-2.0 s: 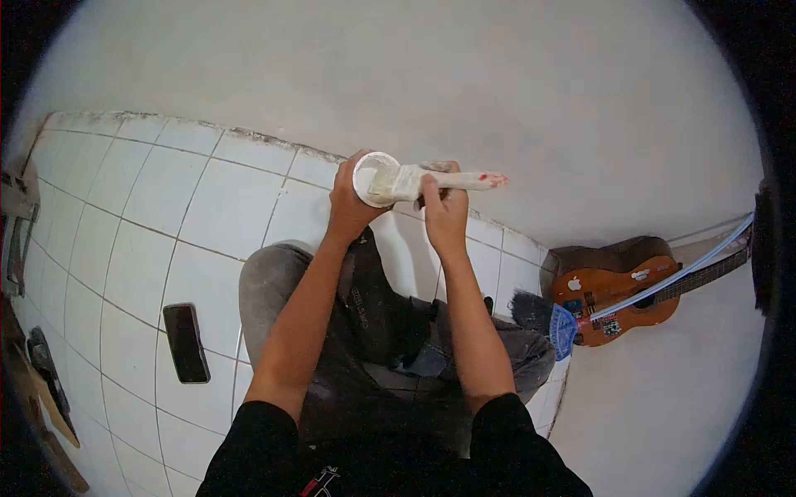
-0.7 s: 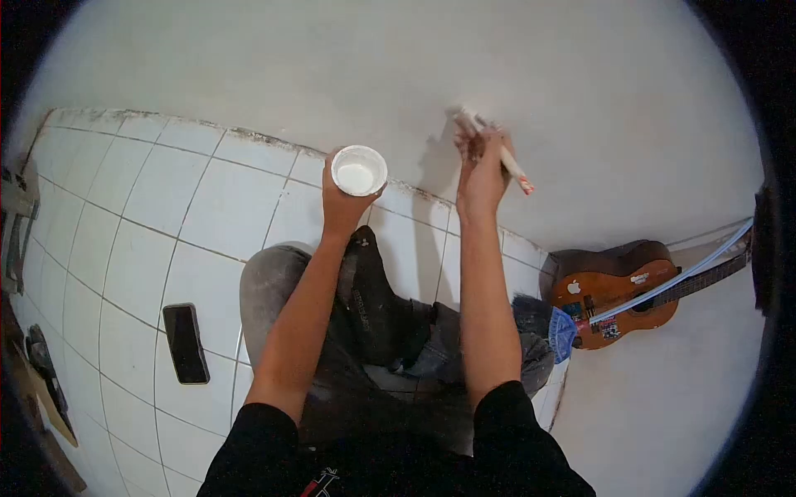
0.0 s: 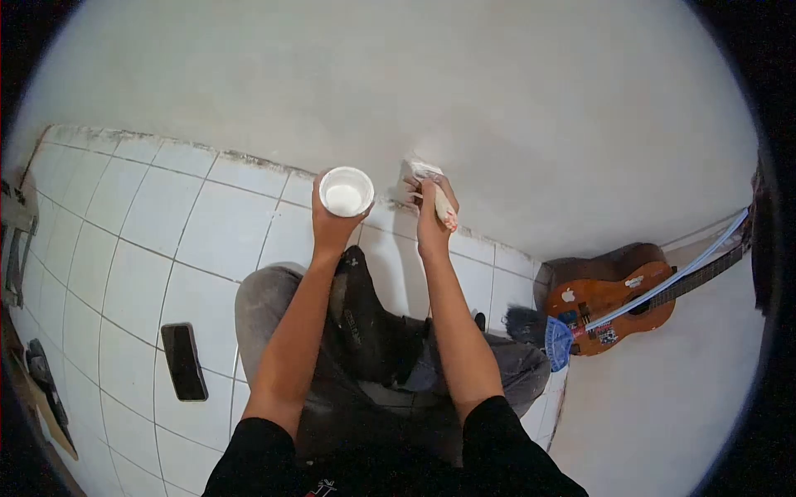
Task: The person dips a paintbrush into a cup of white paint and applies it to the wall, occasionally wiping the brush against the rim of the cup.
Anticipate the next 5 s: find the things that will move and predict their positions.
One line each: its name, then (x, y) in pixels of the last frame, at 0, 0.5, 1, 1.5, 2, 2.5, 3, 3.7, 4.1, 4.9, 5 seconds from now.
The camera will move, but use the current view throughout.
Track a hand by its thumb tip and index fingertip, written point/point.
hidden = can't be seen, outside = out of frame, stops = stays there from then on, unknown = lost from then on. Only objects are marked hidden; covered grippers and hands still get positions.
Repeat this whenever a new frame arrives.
small white paint cup: (346, 193) (343, 192) (339, 190) (324, 190) (329, 189) (332, 193) (442, 247) (459, 269) (461, 275) stops
paintbrush with orange-tipped handle: (434, 191) (451, 163) (430, 170) (422, 177) (448, 122) (424, 229) (542, 290) (551, 280) (531, 279) (502, 273) (501, 273)
left hand: (371, 204)/(337, 173) (371, 203)/(333, 172) (367, 202)/(327, 170) (354, 197)/(312, 174) (358, 194)/(313, 172) (361, 200)/(319, 173) (458, 275)/(445, 229) (468, 292)/(461, 254) (469, 295)/(463, 254) (471, 300)/(470, 257) (469, 300)/(470, 258)
right hand: (427, 178)/(417, 174) (443, 153)/(434, 151) (424, 155)/(414, 158) (413, 172)/(405, 168) (436, 104)/(423, 100) (413, 228)/(410, 222) (550, 288)/(543, 287) (552, 281)/(547, 277) (531, 282)/(529, 273) (499, 284)/(501, 279) (497, 285)/(500, 281)

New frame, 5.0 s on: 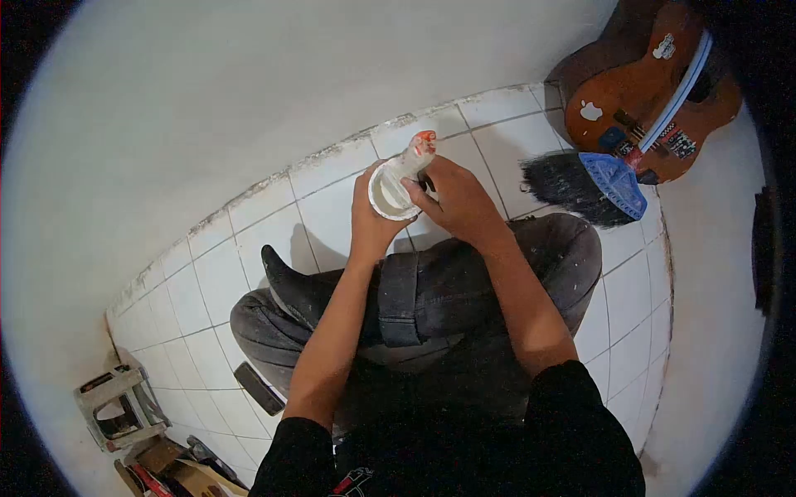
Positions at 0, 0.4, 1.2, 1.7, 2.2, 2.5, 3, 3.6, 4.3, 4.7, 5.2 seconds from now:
small white paint cup: (394, 191) (395, 191) (381, 182) stops
paintbrush with orange-tipped handle: (408, 165) (424, 153) (478, 131) (475, 105) (446, 43) (417, 35) (419, 62) (432, 86) (418, 44) (424, 85) (434, 96)
left hand: (419, 210)/(382, 165) (424, 210)/(384, 164) (412, 200)/(372, 162) (403, 196)/(367, 164) stops
right hand: (406, 188)/(421, 173) (414, 180)/(427, 159) (495, 129)/(486, 121) (497, 113)/(470, 92) (456, 66)/(470, 37) (436, 62)/(449, 27) (428, 79)/(438, 54) (449, 105)/(438, 86) (429, 91)/(429, 42) (434, 115)/(434, 80) (441, 117)/(439, 89)

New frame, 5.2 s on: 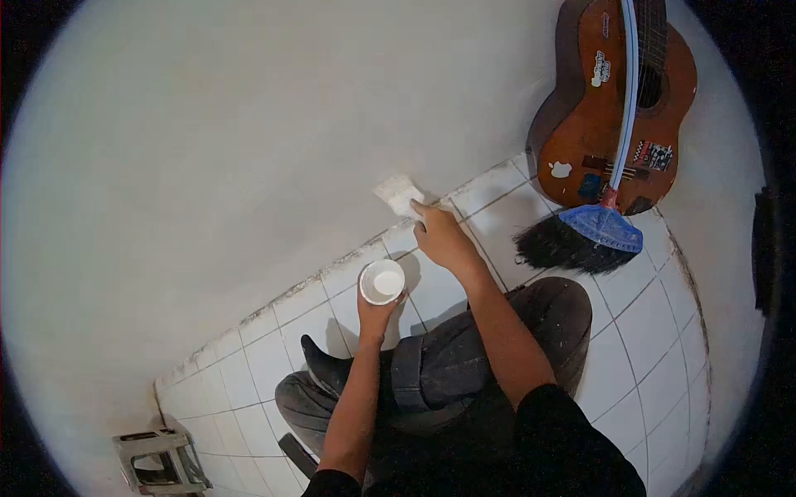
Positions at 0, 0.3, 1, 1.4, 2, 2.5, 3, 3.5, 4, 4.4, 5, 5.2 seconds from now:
paintbrush with orange-tipped handle: (412, 206) (419, 203) (400, 199) (409, 209) (401, 153) (418, 193) (411, 177) (420, 243) (386, 255) (379, 264) (397, 230) (398, 226)
right hand: (420, 223)/(416, 198) (427, 220)/(423, 198) (414, 224)/(406, 198) (418, 229)/(414, 206) (423, 187)/(417, 148) (430, 212)/(427, 188) (441, 201)/(432, 189) (416, 233)/(430, 239) (395, 255)/(395, 249) (379, 270)/(388, 259) (403, 225)/(405, 228) (437, 181)/(428, 189)

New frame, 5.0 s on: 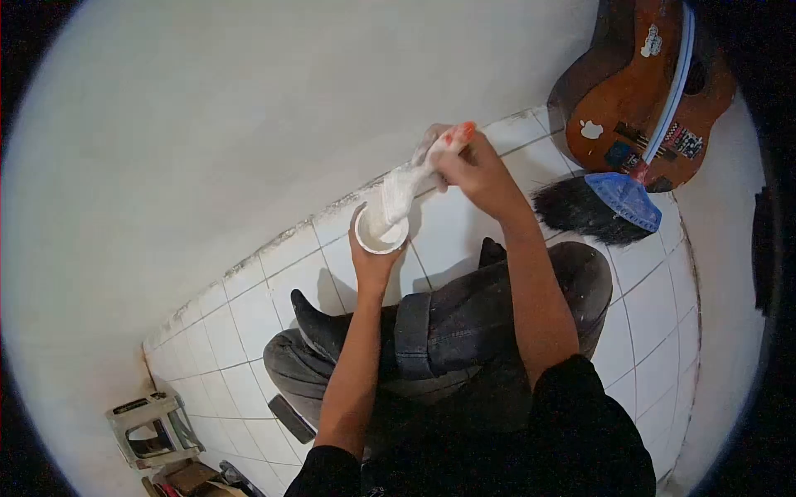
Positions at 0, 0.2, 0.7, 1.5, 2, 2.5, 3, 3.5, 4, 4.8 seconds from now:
paintbrush with orange-tipped handle: (418, 171) (416, 166) (426, 162) (394, 203) (379, 209) (375, 208) (368, 211) (418, 169) (474, 102) (457, 82)
right hand: (427, 165)/(428, 169) (468, 118)/(455, 126) (482, 115)/(470, 134) (383, 196)/(394, 182) (362, 207)/(378, 187) (355, 215)/(373, 185) (353, 217)/(370, 195) (463, 114)/(456, 138) (540, 112)/(519, 134) (473, 115)/(476, 86)

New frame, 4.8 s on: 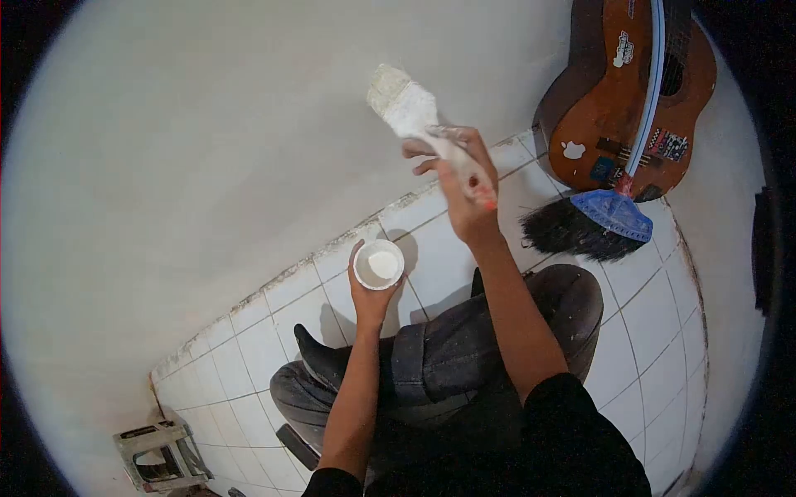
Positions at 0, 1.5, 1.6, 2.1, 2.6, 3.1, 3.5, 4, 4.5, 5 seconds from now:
paintbrush with orange-tipped handle: (427, 128) (462, 148) (480, 137) (453, 181) (433, 184) (677, 180) (617, 172) (634, 149) (615, 151) (622, 155)
right hand: (443, 158)/(445, 129) (455, 146)/(455, 145) (478, 132)/(473, 131) (468, 139)/(457, 149) (440, 150)/(431, 163) (713, 222)/(704, 177) (667, 172)/(639, 159) (661, 159)/(640, 142) (654, 151)/(624, 134) (659, 166)/(634, 143)

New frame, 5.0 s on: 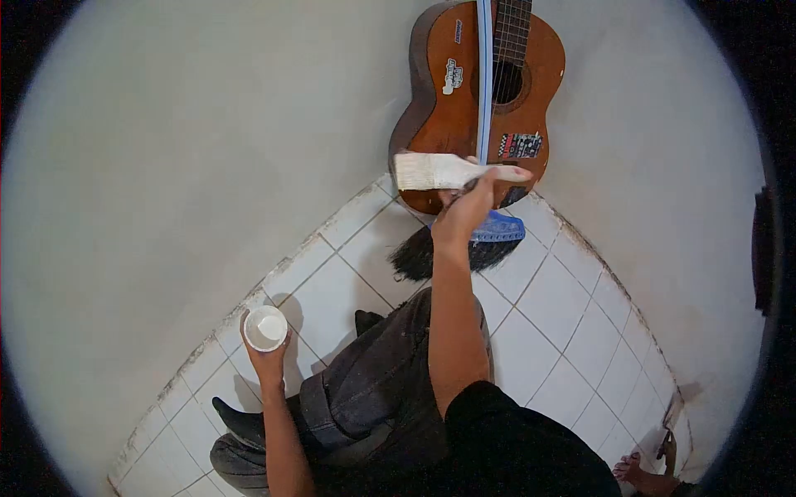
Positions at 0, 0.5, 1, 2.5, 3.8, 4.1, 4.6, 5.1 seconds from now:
paintbrush with orange-tipped handle: (458, 173) (435, 181) (503, 184) (515, 179) (515, 196) (402, 181) (269, 286) (256, 309)
right hand: (497, 169)/(469, 158) (472, 160)/(445, 160) (513, 153)/(494, 145) (534, 162)/(520, 157) (535, 165)/(516, 162) (423, 152)/(411, 150) (259, 284)/(265, 285) (250, 320)/(259, 313)

